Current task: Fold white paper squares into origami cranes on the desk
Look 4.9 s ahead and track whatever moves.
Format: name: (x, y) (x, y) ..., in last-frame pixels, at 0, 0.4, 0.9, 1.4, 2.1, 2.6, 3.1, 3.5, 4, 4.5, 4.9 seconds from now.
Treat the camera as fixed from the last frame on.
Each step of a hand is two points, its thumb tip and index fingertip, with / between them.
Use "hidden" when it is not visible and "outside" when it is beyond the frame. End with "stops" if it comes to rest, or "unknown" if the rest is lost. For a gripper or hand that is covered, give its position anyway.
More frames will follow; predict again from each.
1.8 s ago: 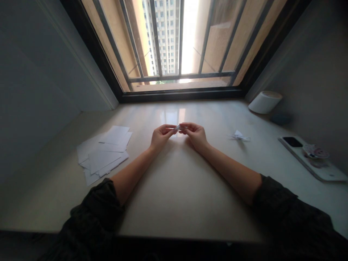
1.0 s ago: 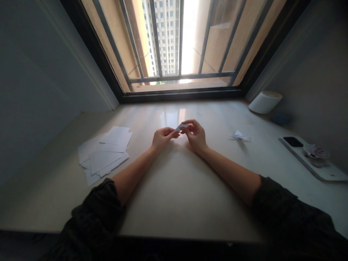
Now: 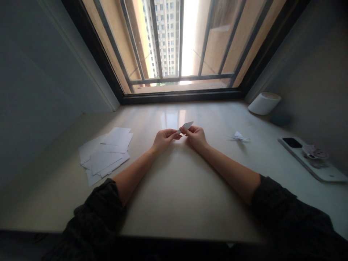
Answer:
partly folded white paper crane: (186, 127) (186, 126) (185, 127) (186, 126) (189, 124) (175, 129) (174, 126) (173, 129) stops
left hand: (180, 133)/(180, 133) (180, 134)/(180, 134) (180, 133)/(180, 136) (180, 132)/(178, 138) (174, 127)/(176, 124) (173, 127)/(174, 128) (173, 127)/(174, 128) (172, 126)/(175, 126) stops
right hand: (181, 128)/(181, 131) (182, 128)/(180, 130) (181, 129)/(179, 132) (183, 126)/(182, 131) (187, 123)/(186, 126) (174, 135)/(176, 137) (181, 128)/(179, 131) (174, 137)/(177, 132) (177, 132)/(179, 131) (177, 133)/(178, 133) (178, 133)/(175, 134)

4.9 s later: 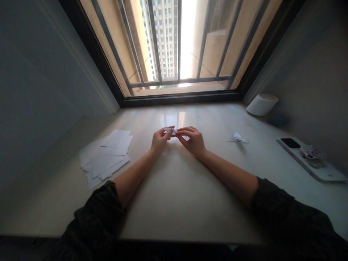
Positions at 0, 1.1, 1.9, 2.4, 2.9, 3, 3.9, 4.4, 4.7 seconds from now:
left hand: (173, 129)/(175, 127) (176, 132)/(176, 130) (176, 133)/(176, 130) stops
right hand: (178, 135)/(175, 136) (178, 133)/(178, 133) (179, 132)/(179, 133) (178, 133)/(178, 133) (178, 133)/(178, 133) (178, 133)/(178, 133) (178, 134)/(175, 129) (179, 132)/(179, 131) (178, 133)/(179, 132)

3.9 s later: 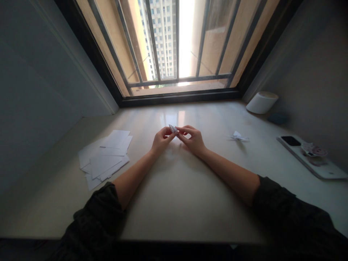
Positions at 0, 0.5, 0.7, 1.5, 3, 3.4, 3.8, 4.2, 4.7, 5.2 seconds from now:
partly folded white paper crane: (173, 129) (179, 128) (178, 130) (177, 130) (180, 133) (179, 133) (179, 133) (179, 133) (180, 135) (182, 135)
left hand: (177, 133)/(176, 131) (178, 135)/(174, 130) (177, 134)/(174, 130) (176, 132)/(173, 127) (181, 137)/(180, 140) (181, 137)/(178, 141) (183, 142)/(181, 143) (180, 135)/(180, 141) (182, 138)/(182, 143) (182, 141)/(181, 146)
right hand: (177, 134)/(175, 129) (178, 132)/(179, 131) (178, 133)/(178, 132) (178, 132)/(178, 132) (178, 133)/(180, 137) (177, 133)/(178, 138) (178, 131)/(181, 137) (178, 131)/(179, 137) (180, 129)/(181, 135) (182, 126)/(185, 135)

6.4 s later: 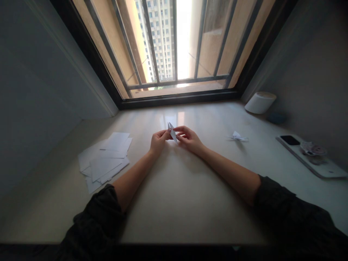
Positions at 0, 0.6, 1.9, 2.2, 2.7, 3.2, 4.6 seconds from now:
left hand: (171, 129)/(174, 133) (172, 130)/(175, 135) (175, 133)/(176, 140) (175, 134)/(175, 142) (175, 133)/(176, 141) (173, 130)/(176, 137) (174, 132)/(176, 138)
right hand: (175, 137)/(174, 131) (174, 141)/(174, 133) (173, 141)/(174, 137) (174, 139)/(175, 139) (175, 136)/(175, 138) (175, 135)/(176, 135) (176, 134)/(177, 134)

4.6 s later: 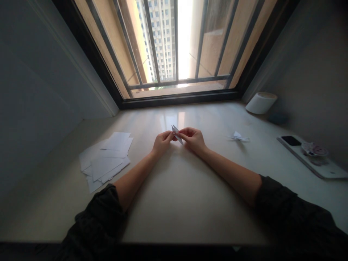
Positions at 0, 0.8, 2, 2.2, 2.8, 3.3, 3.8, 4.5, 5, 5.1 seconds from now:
left hand: (175, 132)/(177, 138) (175, 132)/(175, 134) (174, 132)/(174, 133) (174, 132)/(174, 133) (172, 128)/(177, 134) (171, 129)/(174, 130) (173, 130)/(176, 133) stops
right hand: (177, 134)/(178, 134) (178, 133)/(179, 134) (176, 135)/(177, 137) (176, 135)/(177, 138) (180, 134)/(179, 134) (179, 137)/(172, 135) (174, 141)/(172, 137) (176, 136)/(175, 137) (177, 134)/(178, 134) (178, 133)/(178, 134)

